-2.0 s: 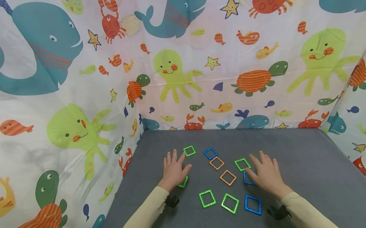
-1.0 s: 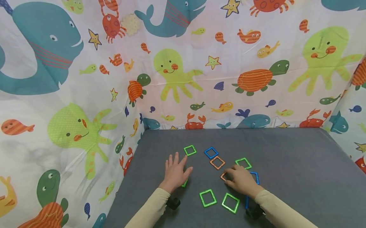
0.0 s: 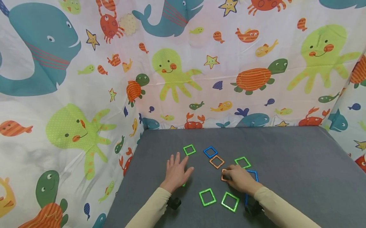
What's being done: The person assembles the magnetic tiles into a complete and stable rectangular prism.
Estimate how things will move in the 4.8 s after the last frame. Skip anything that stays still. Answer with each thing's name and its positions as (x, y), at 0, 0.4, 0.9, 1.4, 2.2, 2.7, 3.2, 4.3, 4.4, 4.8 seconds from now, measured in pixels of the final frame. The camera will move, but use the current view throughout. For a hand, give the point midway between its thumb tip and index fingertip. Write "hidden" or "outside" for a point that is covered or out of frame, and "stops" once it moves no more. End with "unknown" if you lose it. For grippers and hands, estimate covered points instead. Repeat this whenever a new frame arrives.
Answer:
orange square magnetic tile: (217, 161) (217, 161) (217, 161) (217, 161) (218, 163) (218, 162) (218, 163) (218, 174) stops
left hand: (192, 161) (193, 161) (199, 164) (213, 164) (221, 162) (221, 161) (221, 163) (218, 173) stops

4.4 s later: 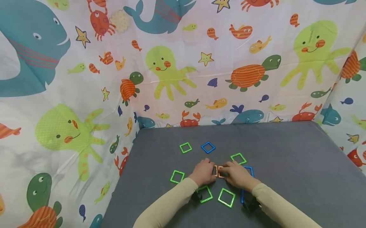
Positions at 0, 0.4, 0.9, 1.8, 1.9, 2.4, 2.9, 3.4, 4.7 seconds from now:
green square magnetic tile: (177, 177) (177, 177) (177, 177) (177, 177) (177, 177) (178, 178) (179, 178) (179, 178) (190, 170)
left hand: (214, 170) (214, 171) (214, 172) (214, 172) (214, 171) (199, 170) (187, 177) (184, 179) (195, 168)

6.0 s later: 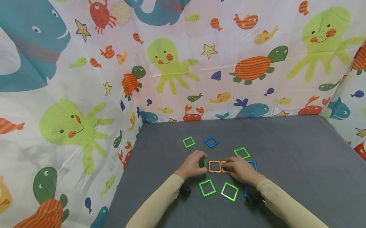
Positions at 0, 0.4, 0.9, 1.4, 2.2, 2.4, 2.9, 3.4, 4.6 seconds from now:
right hand: (225, 168) (225, 168) (225, 168) (225, 168) (225, 168) (225, 168) (225, 168) (225, 168) (230, 160)

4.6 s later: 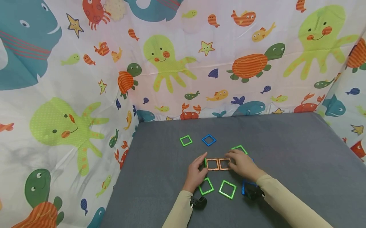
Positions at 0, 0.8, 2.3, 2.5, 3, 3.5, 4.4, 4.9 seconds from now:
green square magnetic tile: (239, 150) (238, 150) (243, 145) (244, 145) (239, 146) (224, 148) (212, 154) (211, 155)
right hand: (227, 158) (235, 153) (244, 145) (247, 144) (243, 143) (227, 145) (214, 150) (213, 151)

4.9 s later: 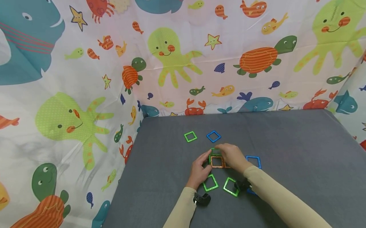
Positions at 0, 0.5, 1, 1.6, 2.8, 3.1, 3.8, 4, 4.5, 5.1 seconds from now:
right hand: (218, 148) (217, 148) (217, 148) (217, 148) (218, 147) (223, 147) (249, 154) (252, 158) (251, 164) (253, 165)

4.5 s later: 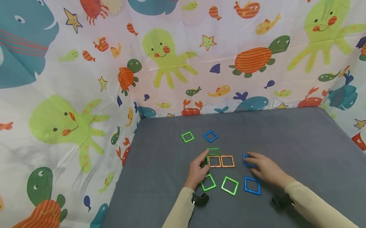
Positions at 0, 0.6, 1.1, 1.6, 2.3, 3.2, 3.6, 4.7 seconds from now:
blue square magnetic tile: (250, 160) (250, 161) (249, 160) (248, 158) (251, 151) (239, 149) (232, 150) (227, 152)
right hand: (247, 163) (250, 164) (248, 163) (248, 161) (253, 149) (242, 145) (234, 146) (229, 149)

